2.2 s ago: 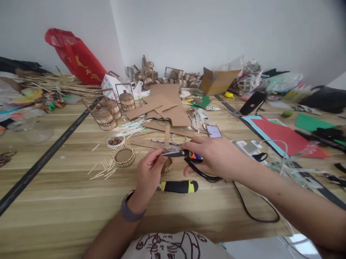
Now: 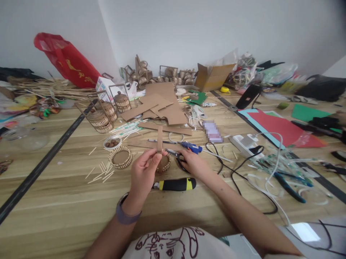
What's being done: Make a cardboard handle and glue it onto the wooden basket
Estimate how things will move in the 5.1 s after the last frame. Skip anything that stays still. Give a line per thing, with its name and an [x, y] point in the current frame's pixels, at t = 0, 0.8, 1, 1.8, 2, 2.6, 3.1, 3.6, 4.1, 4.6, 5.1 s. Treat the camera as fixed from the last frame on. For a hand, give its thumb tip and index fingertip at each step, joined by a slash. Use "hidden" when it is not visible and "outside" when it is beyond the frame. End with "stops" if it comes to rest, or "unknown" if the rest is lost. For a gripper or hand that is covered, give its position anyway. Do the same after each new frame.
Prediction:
black-handled scissors: [180, 157] [176, 160] [176, 164] stops
small wooden basket with cardboard handle: [163, 161] [154, 160] [154, 160] [154, 160] [153, 159] [149, 162] [152, 161] [153, 159] [143, 162] stops
left hand: [161, 153]/[164, 152] [149, 153]/[151, 149] [150, 153]/[153, 150] [151, 153]/[154, 150] [151, 152]/[155, 149] [143, 150]/[146, 148] [149, 154]/[150, 151] [153, 152]/[154, 153] [164, 144]/[166, 141] [166, 143]/[167, 144] [164, 144]/[166, 144]
right hand: [182, 162]/[178, 154] [180, 157]/[180, 156] [193, 159]/[195, 157] [190, 158]/[194, 156] [165, 163]/[168, 158] [154, 163]/[157, 168] [154, 161]/[156, 165] [154, 158]/[154, 154] [163, 148]/[163, 153] [164, 147]/[163, 153] [161, 148]/[163, 156]

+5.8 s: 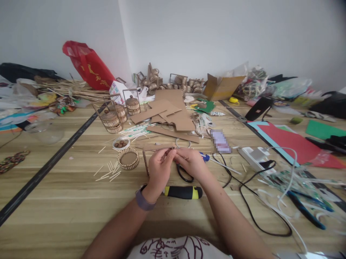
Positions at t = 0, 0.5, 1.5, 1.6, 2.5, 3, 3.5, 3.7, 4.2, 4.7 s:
small wooden basket with cardboard handle: [151, 165] [151, 164] [154, 166] [154, 167] [160, 165] [162, 169] stops
left hand: [174, 150]/[175, 149] [172, 150]/[174, 151] [173, 150]/[173, 149] [173, 149]/[173, 149] [173, 160]/[168, 153] [171, 139]/[167, 149] [177, 148]/[165, 156] stops
right hand: [171, 153]/[171, 160] [170, 153]/[175, 163] [171, 153]/[176, 161] [171, 153]/[176, 161] [180, 153]/[182, 158] [180, 154]/[184, 160] [180, 148]/[176, 146] [177, 148]/[173, 144] [176, 151]/[181, 156] [176, 151]/[178, 157]

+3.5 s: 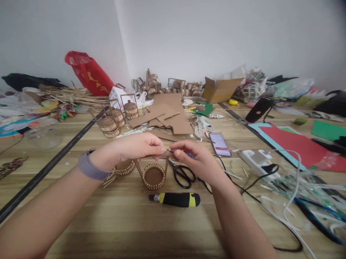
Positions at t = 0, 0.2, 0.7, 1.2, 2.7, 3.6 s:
left hand: [168, 152]/[156, 160] [167, 154]/[155, 160] [168, 154]/[155, 159] [168, 153]/[156, 160] [168, 164]/[168, 158] [168, 156]/[168, 159]
right hand: [172, 152]/[169, 149] [168, 152]/[165, 148] [165, 155]/[172, 160] [166, 154]/[170, 161] [170, 160]/[166, 157] [163, 160]/[164, 158]

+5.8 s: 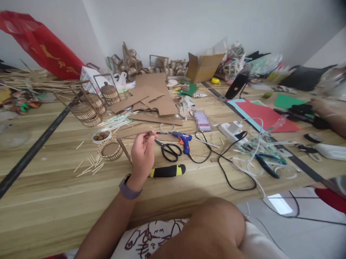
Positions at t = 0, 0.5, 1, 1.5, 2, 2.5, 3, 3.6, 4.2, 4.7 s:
blue hot glue gun: [184, 140] [184, 140] [184, 140] [185, 139] [193, 130] [181, 133] [176, 136] stops
small wooden basket with cardboard handle: [135, 152] [134, 152] [132, 152] [132, 150] [142, 151] [145, 150] stops
left hand: [153, 135]/[154, 133] [152, 136]/[152, 135] [151, 136]/[153, 135] [152, 137]/[153, 134] [149, 137]/[149, 131] stops

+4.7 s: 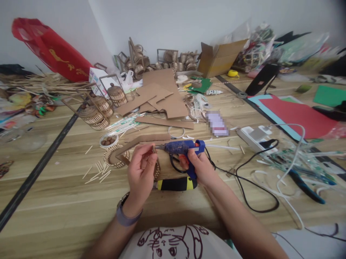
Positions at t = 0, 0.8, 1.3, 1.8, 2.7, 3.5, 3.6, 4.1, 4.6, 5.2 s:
right hand: [188, 148]/[185, 160] [188, 150]/[182, 163] [192, 154]/[180, 163] [189, 153]/[180, 165] [190, 153]/[182, 163] [189, 155]/[182, 165] [188, 154]/[182, 165] [191, 152]/[184, 164] [189, 155]/[182, 164] [189, 155]/[185, 166]

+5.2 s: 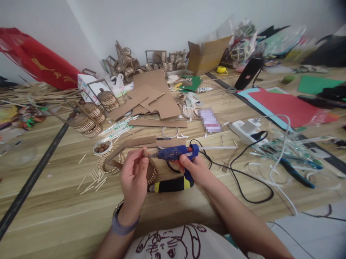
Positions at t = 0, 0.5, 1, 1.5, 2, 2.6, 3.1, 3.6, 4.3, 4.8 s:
blue hot glue gun: [179, 153] [179, 153] [190, 142] [188, 140] [186, 147] stops
left hand: [145, 157]/[143, 150] [146, 158]/[143, 150] [147, 158]/[145, 151] [148, 157]/[148, 150] [148, 157]/[148, 149] [148, 157]/[148, 150] [147, 158]/[148, 153] stops
right hand: [180, 155]/[179, 166] [178, 154]/[180, 166] [187, 161]/[184, 145] [189, 151]/[187, 149] [163, 145]/[148, 141] [156, 145]/[153, 146] [159, 153]/[153, 150] [157, 155]/[152, 152] [156, 159]/[149, 157] [155, 160]/[154, 160]

